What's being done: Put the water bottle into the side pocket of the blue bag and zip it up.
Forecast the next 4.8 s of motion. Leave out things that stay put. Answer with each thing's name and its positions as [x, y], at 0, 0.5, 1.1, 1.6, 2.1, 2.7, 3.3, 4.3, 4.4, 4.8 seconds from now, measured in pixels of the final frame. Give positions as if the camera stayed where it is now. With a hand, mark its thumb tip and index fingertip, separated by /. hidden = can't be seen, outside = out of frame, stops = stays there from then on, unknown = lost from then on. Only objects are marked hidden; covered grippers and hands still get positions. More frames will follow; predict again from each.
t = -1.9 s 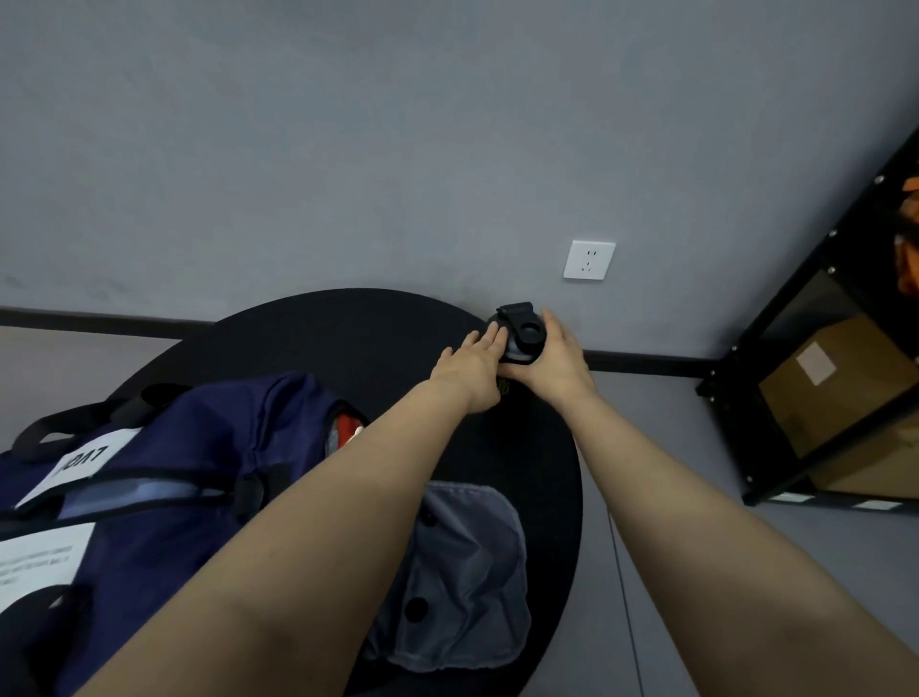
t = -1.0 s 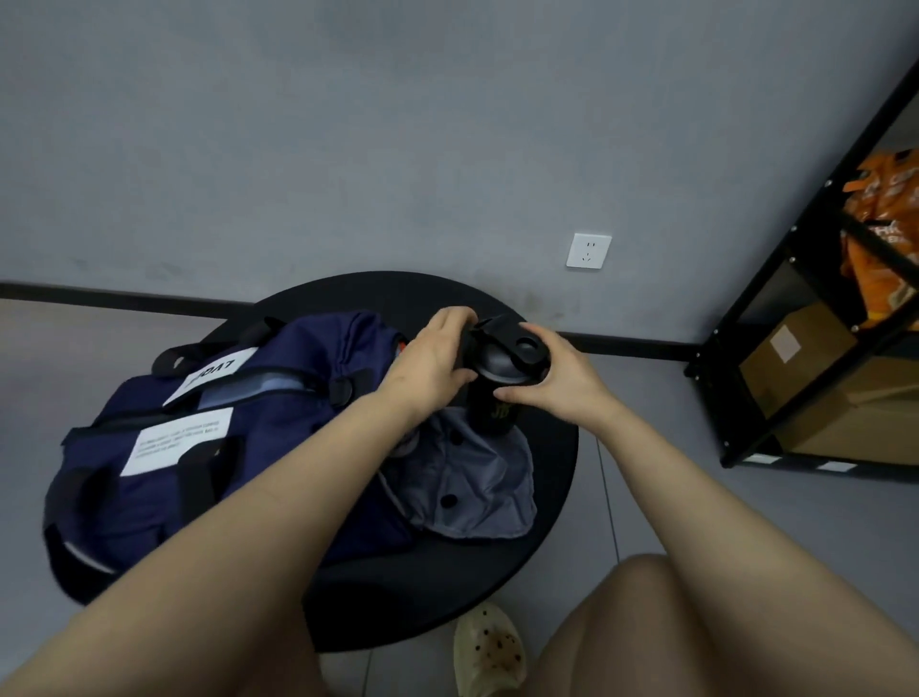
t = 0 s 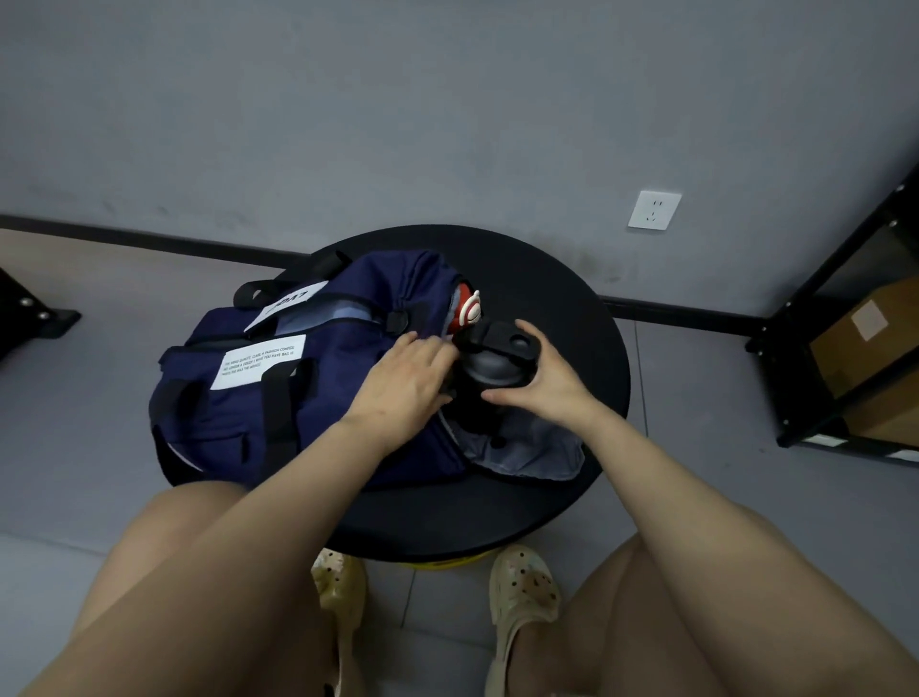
black water bottle: [491, 364] [476, 366] [464, 374] [464, 366] [459, 371] hidden hidden hidden hidden hidden
left hand: [444, 404]/[453, 359] [428, 459]/[442, 454] [387, 394]/[402, 393] [441, 378]/[446, 386] [464, 361]/[443, 300] [466, 354]/[461, 313] [461, 361]/[440, 337] [462, 345]/[459, 347] [455, 348]/[459, 341] [415, 348]/[416, 311]
right hand: [479, 395]/[513, 322] [465, 401]/[494, 329] [454, 396]/[468, 342] [443, 362]/[442, 342] [466, 349]/[452, 354] [455, 341]/[444, 339] [479, 362]/[469, 352] [472, 410]/[463, 397] [482, 372]/[472, 365] [448, 312]/[454, 293]

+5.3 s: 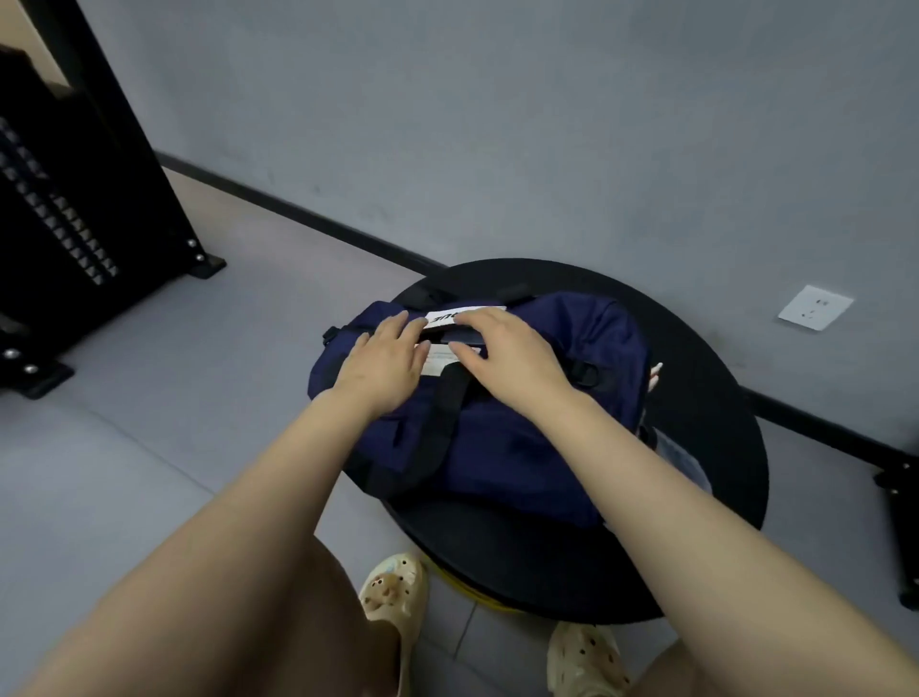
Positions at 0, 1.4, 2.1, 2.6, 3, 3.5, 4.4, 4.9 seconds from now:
blue duffel bag: [481, 402] [504, 386] [504, 389] [508, 390] [499, 390] [482, 393] [479, 406] [477, 402]
left hand: [423, 342]/[421, 316] [325, 323]/[328, 326] [324, 332]/[330, 326] [340, 335]/[335, 343] [337, 338]/[333, 349] [341, 336]/[333, 326] [439, 350]/[443, 336] [547, 373]/[564, 338]
right hand: [453, 337]/[452, 310] [337, 326]/[347, 316] [340, 321]/[341, 326] [364, 320]/[362, 321] [391, 319]/[385, 319] [447, 316]/[438, 324] [570, 337]/[548, 342] [598, 357]/[580, 363]

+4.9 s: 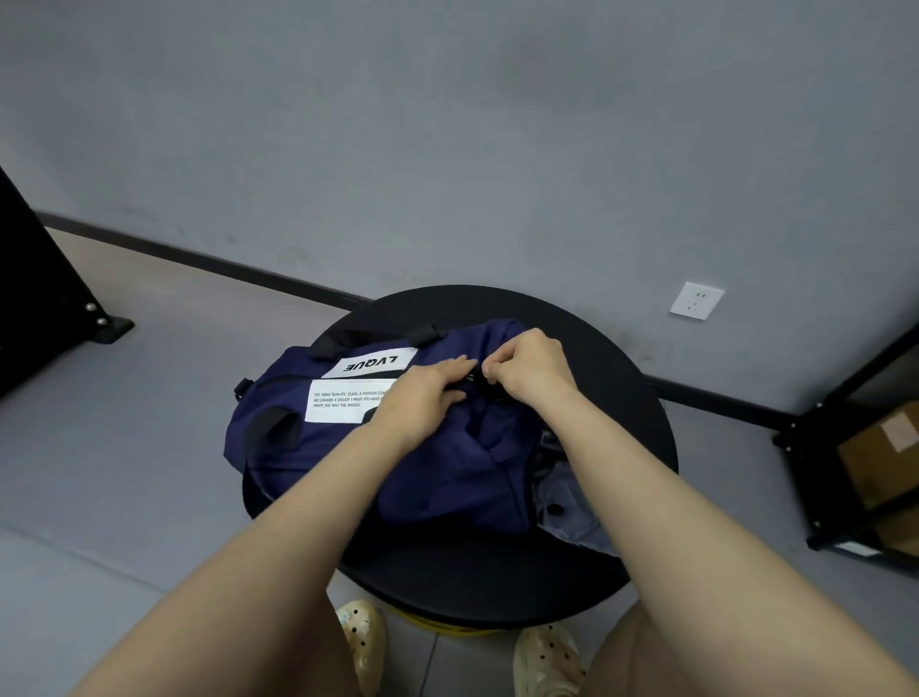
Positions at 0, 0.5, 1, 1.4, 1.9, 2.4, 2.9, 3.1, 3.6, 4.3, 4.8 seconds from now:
blue duffel bag: [395, 428] [393, 426] [394, 427] [403, 423] [395, 415] [401, 419] [406, 422] [407, 426] [406, 425] [440, 397] [451, 389]
left hand: [459, 391]/[470, 356] [442, 368]/[448, 359] [474, 373]/[480, 343] [580, 418]/[563, 361] [563, 438]/[562, 368] [550, 430]/[548, 358] [539, 444]/[553, 373] [571, 434]/[545, 374] [530, 431]/[530, 367] [479, 419]/[535, 376] [533, 431]/[528, 374]
right hand: [499, 369]/[485, 377] [520, 372]/[507, 371] [539, 368]/[545, 375] [595, 435]/[602, 427] [592, 460]/[635, 465] [618, 448]/[620, 450] [570, 404]/[569, 412] [553, 399]/[551, 409] [558, 420]/[552, 350] [528, 435]/[535, 376] [523, 421]/[524, 380]

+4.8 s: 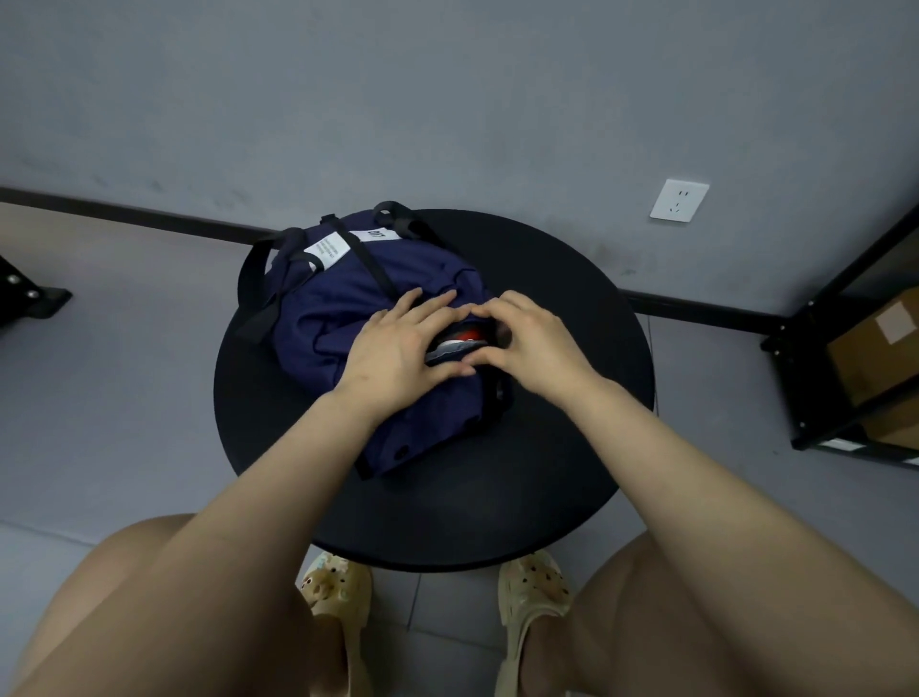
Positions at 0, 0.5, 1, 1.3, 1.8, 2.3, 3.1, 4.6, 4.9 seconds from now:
left hand: [474, 366]/[467, 301] [477, 345]/[466, 308] [476, 342]/[467, 298] [477, 342]/[468, 300] [476, 350]/[461, 302] [476, 325]/[465, 312] [463, 326]/[443, 355] [372, 374]/[364, 392] [356, 425]/[354, 445]
right hand: [463, 355]/[464, 308] [503, 413]/[511, 408] [497, 413]/[496, 424] [507, 370]/[499, 382] [487, 328]/[477, 352] [476, 312]/[476, 352] [483, 340]/[494, 334] [424, 363]/[417, 349] [437, 354]/[434, 338]

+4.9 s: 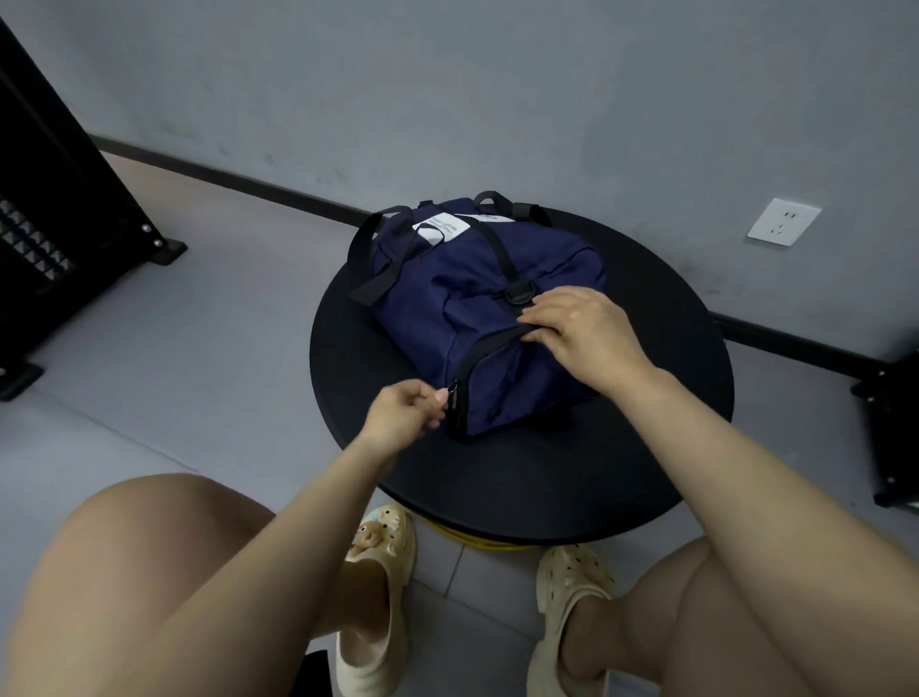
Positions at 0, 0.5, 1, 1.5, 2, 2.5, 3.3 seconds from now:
blue duffel bag: [481, 302] [480, 304] [484, 304] [483, 302] [487, 300] [513, 313] [535, 322]
left hand: [446, 388]/[444, 405] [450, 401]/[453, 410] [458, 431]/[456, 442] [448, 402]/[420, 367] [426, 306]/[460, 266] [507, 349]/[542, 310] [516, 280]/[506, 249]
right hand: [531, 334]/[529, 318] [487, 355]/[480, 328] [502, 354]/[490, 334] [480, 356]/[483, 327] [457, 330]/[473, 272] [565, 363]/[562, 298] [558, 302]/[566, 262]

